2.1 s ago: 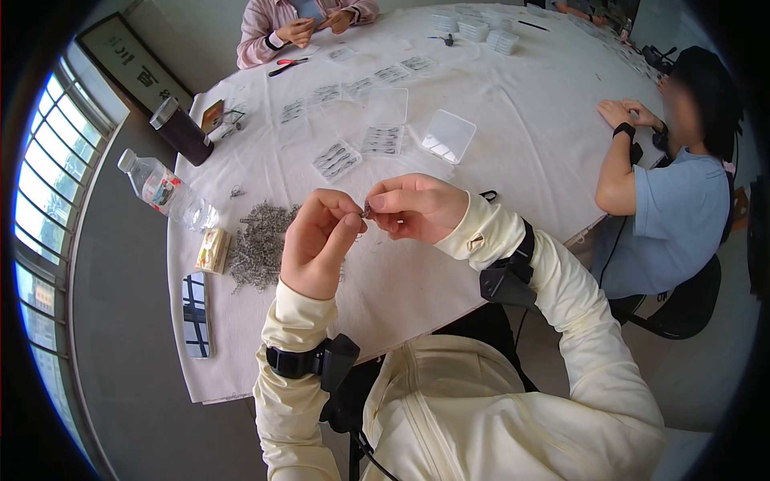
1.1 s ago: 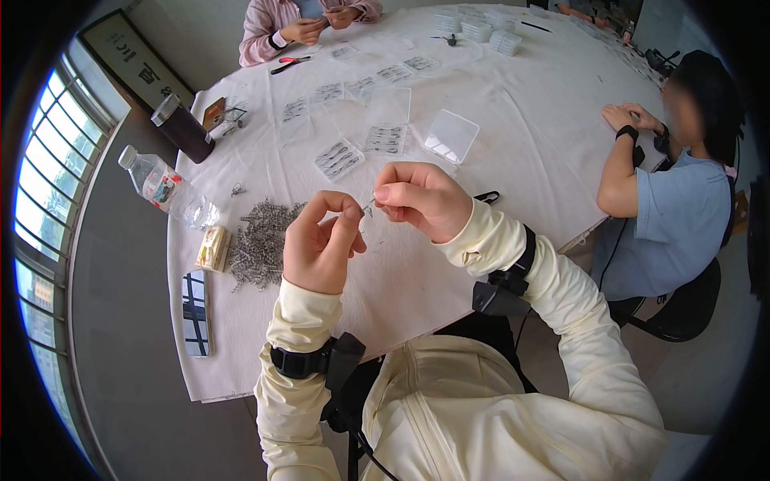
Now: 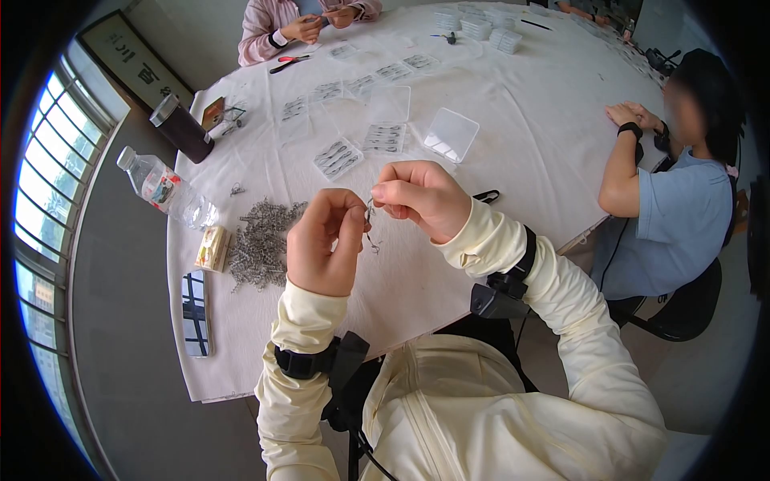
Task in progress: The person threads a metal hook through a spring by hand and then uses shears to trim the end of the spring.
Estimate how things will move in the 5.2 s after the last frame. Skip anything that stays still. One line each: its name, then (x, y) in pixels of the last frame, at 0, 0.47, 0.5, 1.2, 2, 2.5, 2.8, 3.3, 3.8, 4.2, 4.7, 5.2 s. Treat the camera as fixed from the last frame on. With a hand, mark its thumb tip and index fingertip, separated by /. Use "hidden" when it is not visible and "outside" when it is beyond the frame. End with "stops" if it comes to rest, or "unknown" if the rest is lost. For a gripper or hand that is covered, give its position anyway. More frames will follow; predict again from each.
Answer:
metal hook and spring assembly: (368, 216) (369, 207) (370, 207) (364, 224) (351, 221) (356, 221) (354, 223) (355, 219) (356, 220) (348, 209) (358, 208) (351, 205)
left hand: (357, 209)/(361, 208) (363, 219)/(360, 212) (362, 218)/(359, 212) (352, 216)/(354, 210) (336, 211)/(344, 206) (344, 219)/(351, 213) (342, 220)/(350, 216) (343, 217)/(349, 215) (341, 215)/(347, 215) (333, 208)/(338, 208) (343, 211)/(345, 206) (337, 207)/(339, 204)
right hand: (377, 192)/(384, 204) (377, 191)/(390, 203) (377, 191)/(390, 203) (376, 191)/(390, 206) (369, 220)/(369, 213) (373, 209)/(374, 208) (372, 213)/(372, 209) (372, 214)/(373, 211) (374, 212)/(371, 209) (373, 204)/(356, 219) (375, 198)/(363, 205) (370, 207)/(352, 224)

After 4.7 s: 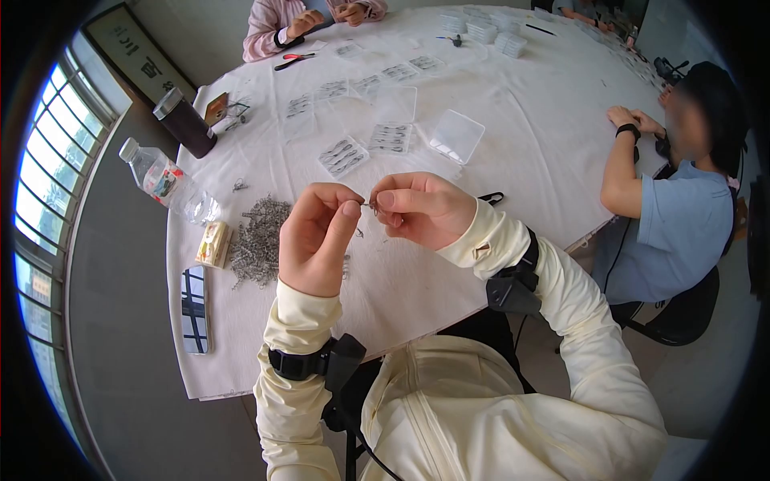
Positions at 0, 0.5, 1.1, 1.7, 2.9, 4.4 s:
metal hook and spring assembly: (367, 206) (361, 202) (368, 202) (385, 216) (382, 216) (378, 197)
left hand: (352, 208)/(354, 203) (347, 204)/(348, 201) (356, 208)/(355, 203) (367, 217)/(369, 207) (364, 214)/(364, 209) (371, 213)/(365, 205)
right hand: (385, 196)/(372, 203) (379, 205)/(360, 221) (385, 196)/(374, 202) (389, 194)/(376, 197) (387, 195)/(384, 206) (397, 181)/(392, 190)

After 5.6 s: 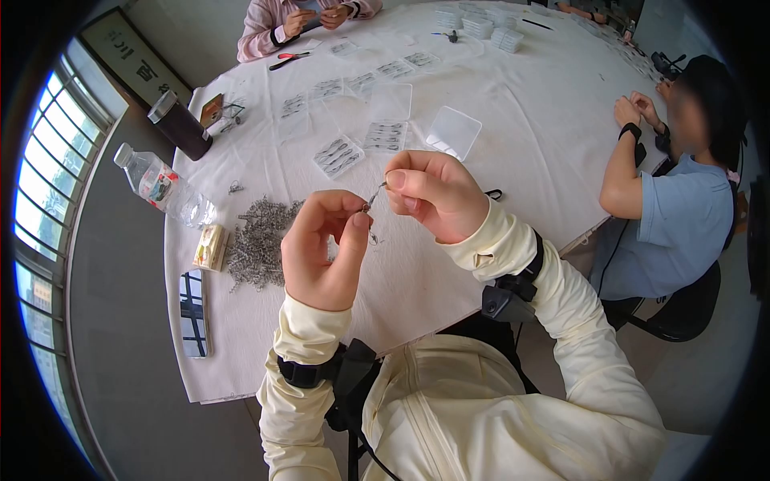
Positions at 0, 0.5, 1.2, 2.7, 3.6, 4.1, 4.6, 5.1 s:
metal hook and spring assembly: (372, 200) (364, 206) (360, 209) (365, 217) (373, 218) (378, 219) (374, 222) (366, 220)
left hand: (359, 218)/(358, 209) (357, 223)/(357, 203) (359, 224)/(352, 207) (358, 225)/(350, 216) (367, 230)/(364, 214) (365, 227)/(360, 218) (361, 231)/(354, 224) (349, 221)/(347, 217)
right hand: (392, 177)/(384, 184) (393, 191)/(379, 187) (388, 198)/(384, 194) (388, 218)/(388, 209) (398, 216)/(403, 207) (398, 218)/(401, 207) (397, 219)/(398, 211) (385, 224)/(385, 214)

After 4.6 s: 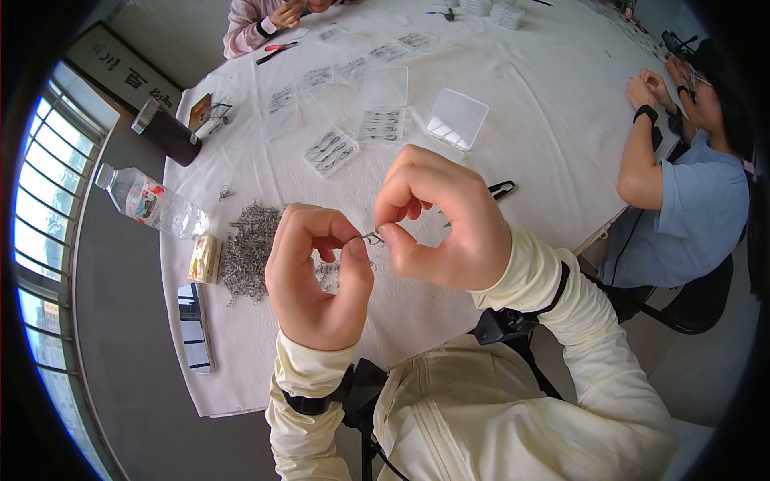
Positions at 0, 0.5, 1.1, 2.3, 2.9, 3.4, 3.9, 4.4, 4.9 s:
metal hook and spring assembly: (368, 237) (357, 236) (358, 236) (351, 241) (353, 243) (357, 241) (361, 240) stops
black thread shears: (499, 190) (499, 190) (499, 190) (499, 190) (468, 210) (419, 228) (395, 234) stops
left hand: (353, 247)/(344, 240) (337, 238)/(335, 234) stops
right hand: (395, 232)/(394, 223) (380, 240)/(380, 229) (385, 237)/(387, 229) (471, 189)/(462, 174) (472, 224)/(465, 200) (414, 255)/(394, 216) (397, 252)/(383, 227) stops

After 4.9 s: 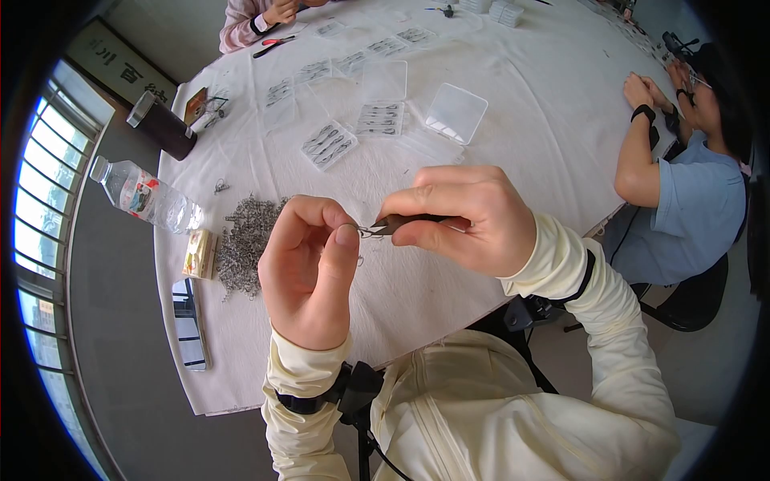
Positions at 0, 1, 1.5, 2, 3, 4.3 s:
black thread shears: (402, 222) (413, 212) (409, 219) (410, 214) (422, 209) (409, 211)
right hand: (398, 241)/(388, 217) (403, 232)/(397, 205) (402, 241)/(395, 221) (403, 230)/(395, 210) (410, 225)/(397, 205) (399, 231)/(391, 210)

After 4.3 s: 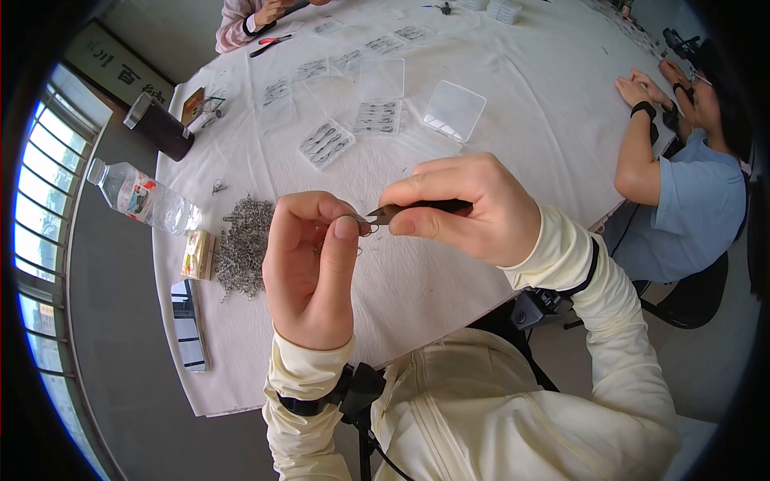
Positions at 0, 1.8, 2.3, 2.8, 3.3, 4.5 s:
metal hook and spring assembly: (366, 225) (365, 223) (367, 224) (364, 226) (359, 225) (353, 215)
black thread shears: (407, 210) (409, 212) (410, 211) (421, 210) (431, 224) (437, 218)
right hand: (397, 231)/(388, 210) (394, 233)/(388, 211) (393, 229)/(388, 213) (403, 224)/(400, 212) (417, 237)/(412, 209) (391, 208)/(389, 196)

